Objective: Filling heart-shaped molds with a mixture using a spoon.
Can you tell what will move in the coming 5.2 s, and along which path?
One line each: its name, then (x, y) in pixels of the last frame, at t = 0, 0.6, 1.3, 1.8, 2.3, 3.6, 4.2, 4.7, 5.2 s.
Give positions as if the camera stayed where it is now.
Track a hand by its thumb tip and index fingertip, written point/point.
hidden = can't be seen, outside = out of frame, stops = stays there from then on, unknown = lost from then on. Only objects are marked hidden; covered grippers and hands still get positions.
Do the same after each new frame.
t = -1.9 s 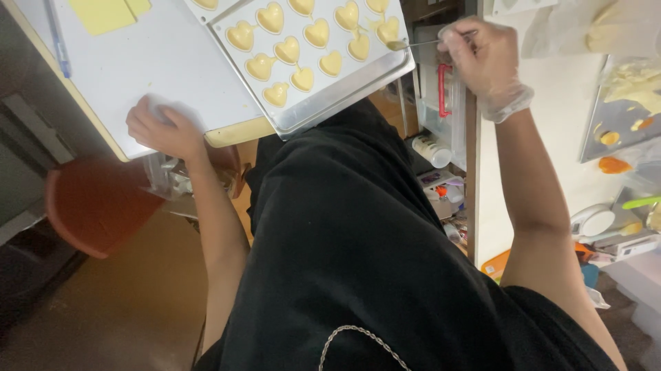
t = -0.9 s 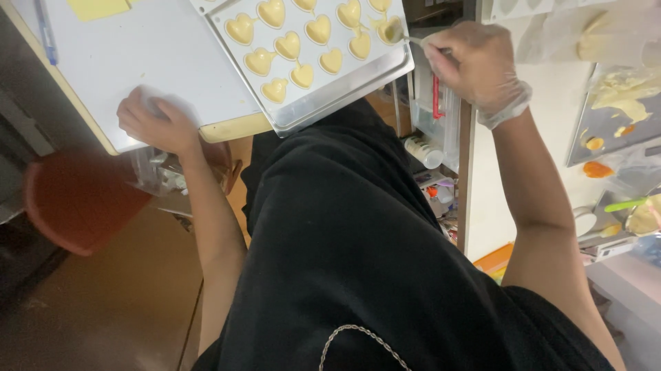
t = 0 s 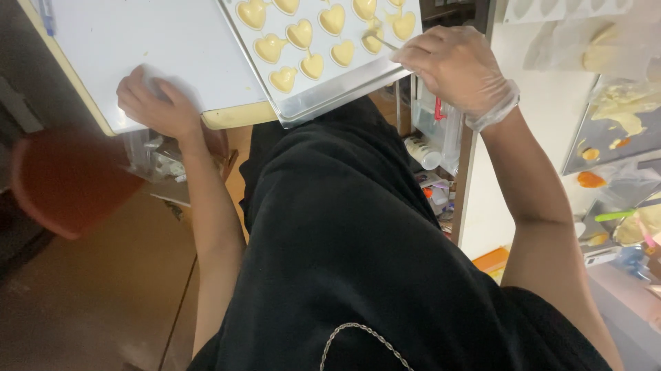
small metal spoon: (398, 49) (412, 32) (420, 45) (413, 46) (368, 57) (379, 65) (376, 62) stops
right hand: (409, 62)/(405, 59) (435, 47)/(427, 47) (439, 41)/(435, 50) (429, 51)/(431, 53) (385, 66)/(382, 67) (407, 61)/(403, 63) (395, 56)/(394, 65) (389, 56)/(394, 64) (387, 56)/(393, 66)

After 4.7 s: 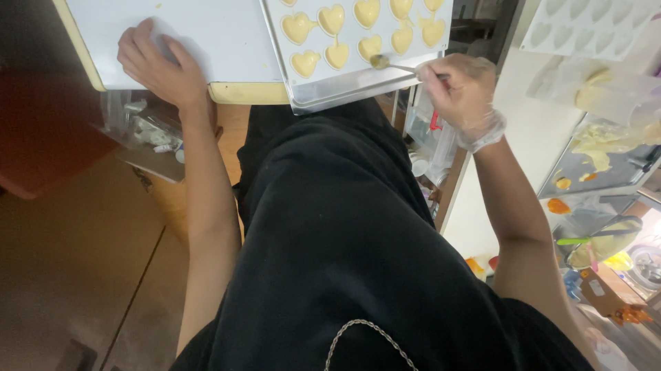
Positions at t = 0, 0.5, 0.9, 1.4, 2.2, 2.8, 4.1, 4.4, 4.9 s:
small metal spoon: (409, 69) (408, 66) (357, 70) (367, 62) (370, 72) (370, 78) (473, 5) (478, 1) (464, 3)
right hand: (423, 64)/(424, 72) (423, 63)/(424, 74) (371, 87)/(364, 77) (386, 68)/(382, 69) (389, 82)/(388, 79) (383, 79)/(389, 84) (502, 20)/(496, 17) (504, 18)/(498, 15) (485, 23)/(479, 20)

